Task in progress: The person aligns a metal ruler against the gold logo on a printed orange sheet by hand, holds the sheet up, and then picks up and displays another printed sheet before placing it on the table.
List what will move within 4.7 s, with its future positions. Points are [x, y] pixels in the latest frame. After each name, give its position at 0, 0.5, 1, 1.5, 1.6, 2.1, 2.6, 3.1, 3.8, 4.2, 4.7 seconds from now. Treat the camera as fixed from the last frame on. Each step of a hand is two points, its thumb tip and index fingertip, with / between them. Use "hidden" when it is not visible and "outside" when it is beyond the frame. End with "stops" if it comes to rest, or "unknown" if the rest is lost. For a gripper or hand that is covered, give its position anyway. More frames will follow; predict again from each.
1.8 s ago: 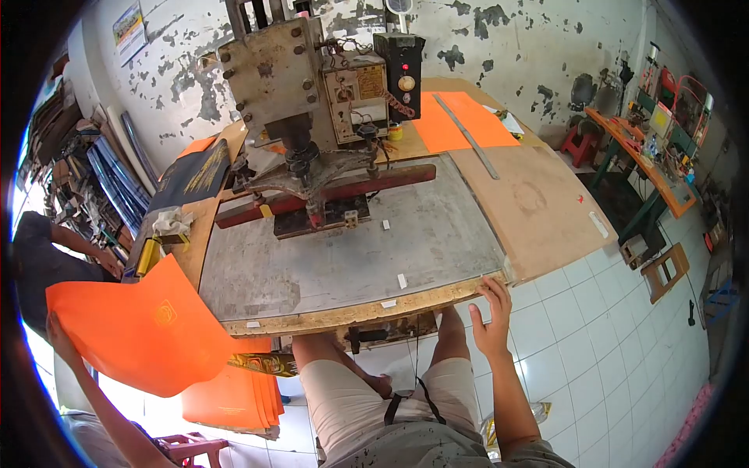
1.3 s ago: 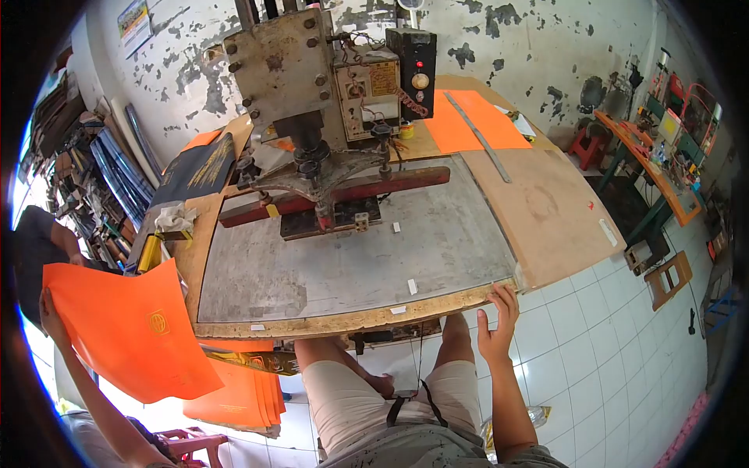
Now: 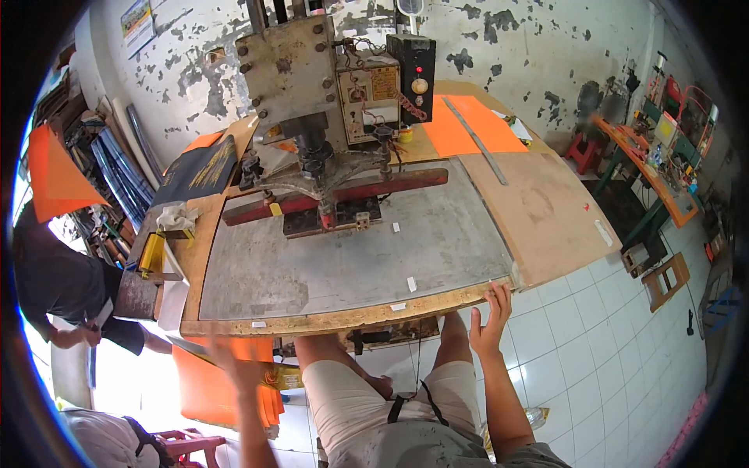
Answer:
long metal ruler: [476, 139] [476, 139] [470, 130] [519, 135] [518, 137] [536, 160] stops
orange sheet with gold text and logo: [468, 126] [468, 126] [468, 126] [468, 126] [468, 126] [468, 124] [460, 127] [488, 187] [419, 311] [403, 316] [398, 321]
left hand: [248, 344]/[218, 327] [305, 341]/[274, 331] [312, 333]/[271, 330] [321, 345]/[305, 331] [324, 340]/[305, 327] [324, 334]/[298, 326] [316, 334]/[280, 336] [321, 353]/[278, 339] [345, 376]/[334, 354] [296, 345]/[282, 315] [287, 334]/[269, 314]
right hand: [477, 308]/[488, 292] [493, 297]/[500, 283] [490, 165]/[499, 159] [544, 161]/[548, 155] [543, 166]/[547, 160] [488, 155]/[488, 141] [474, 153]/[468, 150] [540, 237]/[531, 228] [546, 320]/[558, 306] [519, 348]/[527, 331] [509, 375]/[513, 350]

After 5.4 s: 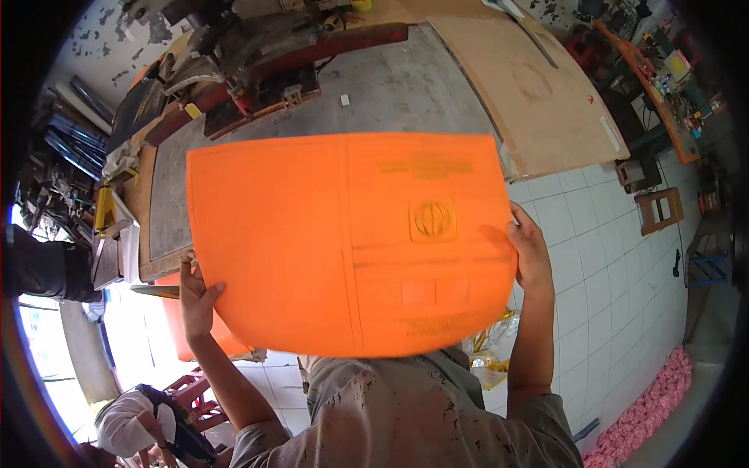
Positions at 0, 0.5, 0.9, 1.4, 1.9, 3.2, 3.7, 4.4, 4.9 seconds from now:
orange sheet with gold text and logo: [351, 243] outside hidden hidden hidden hidden hidden hidden hidden

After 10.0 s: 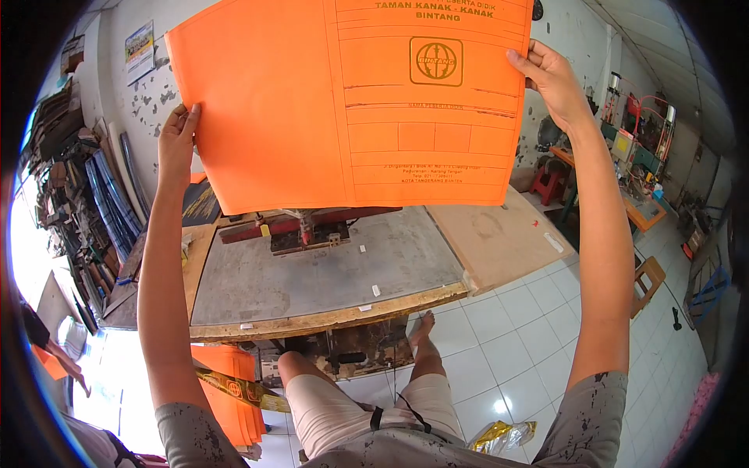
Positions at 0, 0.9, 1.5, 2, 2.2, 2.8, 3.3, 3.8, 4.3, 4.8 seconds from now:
orange sheet with gold text and logo: [343, 104] [334, 116] [334, 119] stops
left hand: [197, 105]/[200, 104] [197, 126]/[201, 126] [199, 129]/[203, 127] stops
right hand: [511, 54]/[503, 50] [499, 75]/[491, 69] [497, 79]/[488, 73] stops

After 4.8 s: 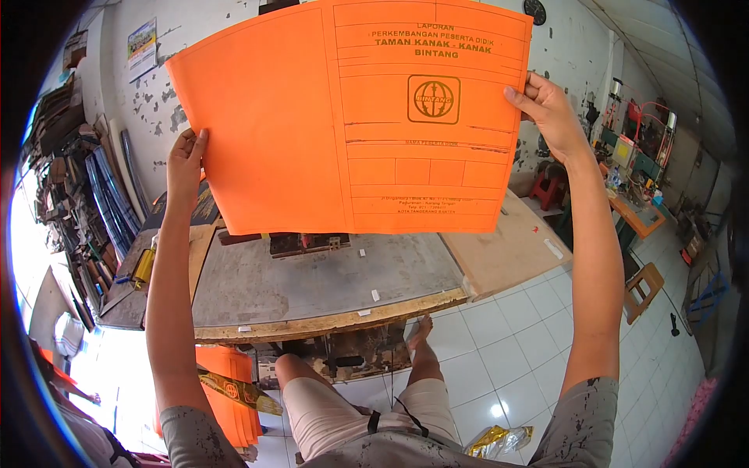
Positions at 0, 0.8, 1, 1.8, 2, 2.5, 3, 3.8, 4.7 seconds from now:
orange sheet with gold text and logo: [343, 123] [344, 124] [345, 125] [346, 126] [345, 127] [346, 127] stops

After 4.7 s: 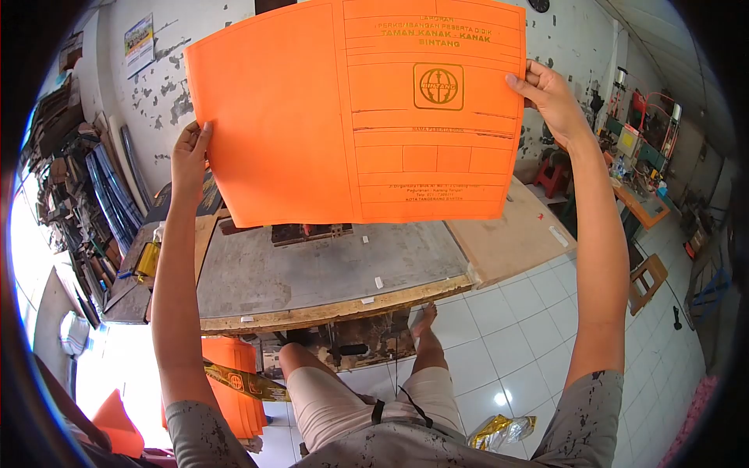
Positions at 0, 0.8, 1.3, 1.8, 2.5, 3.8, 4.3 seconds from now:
orange sheet with gold text and logo: [350, 115] [350, 115] [350, 114] [349, 115] [347, 115] [358, 155] [412, 283]
left hand: [208, 123]/[212, 122] [209, 122]/[212, 122] [209, 121]/[213, 121] [209, 121]/[212, 121] [208, 124]/[211, 123] [206, 159]/[210, 154] [303, 280]/[299, 271]
right hand: [509, 76]/[501, 72] [506, 75]/[500, 70] [506, 75]/[499, 71] [506, 75]/[499, 71] [505, 75]/[497, 71] [509, 110]/[500, 105] [489, 236]/[489, 229]

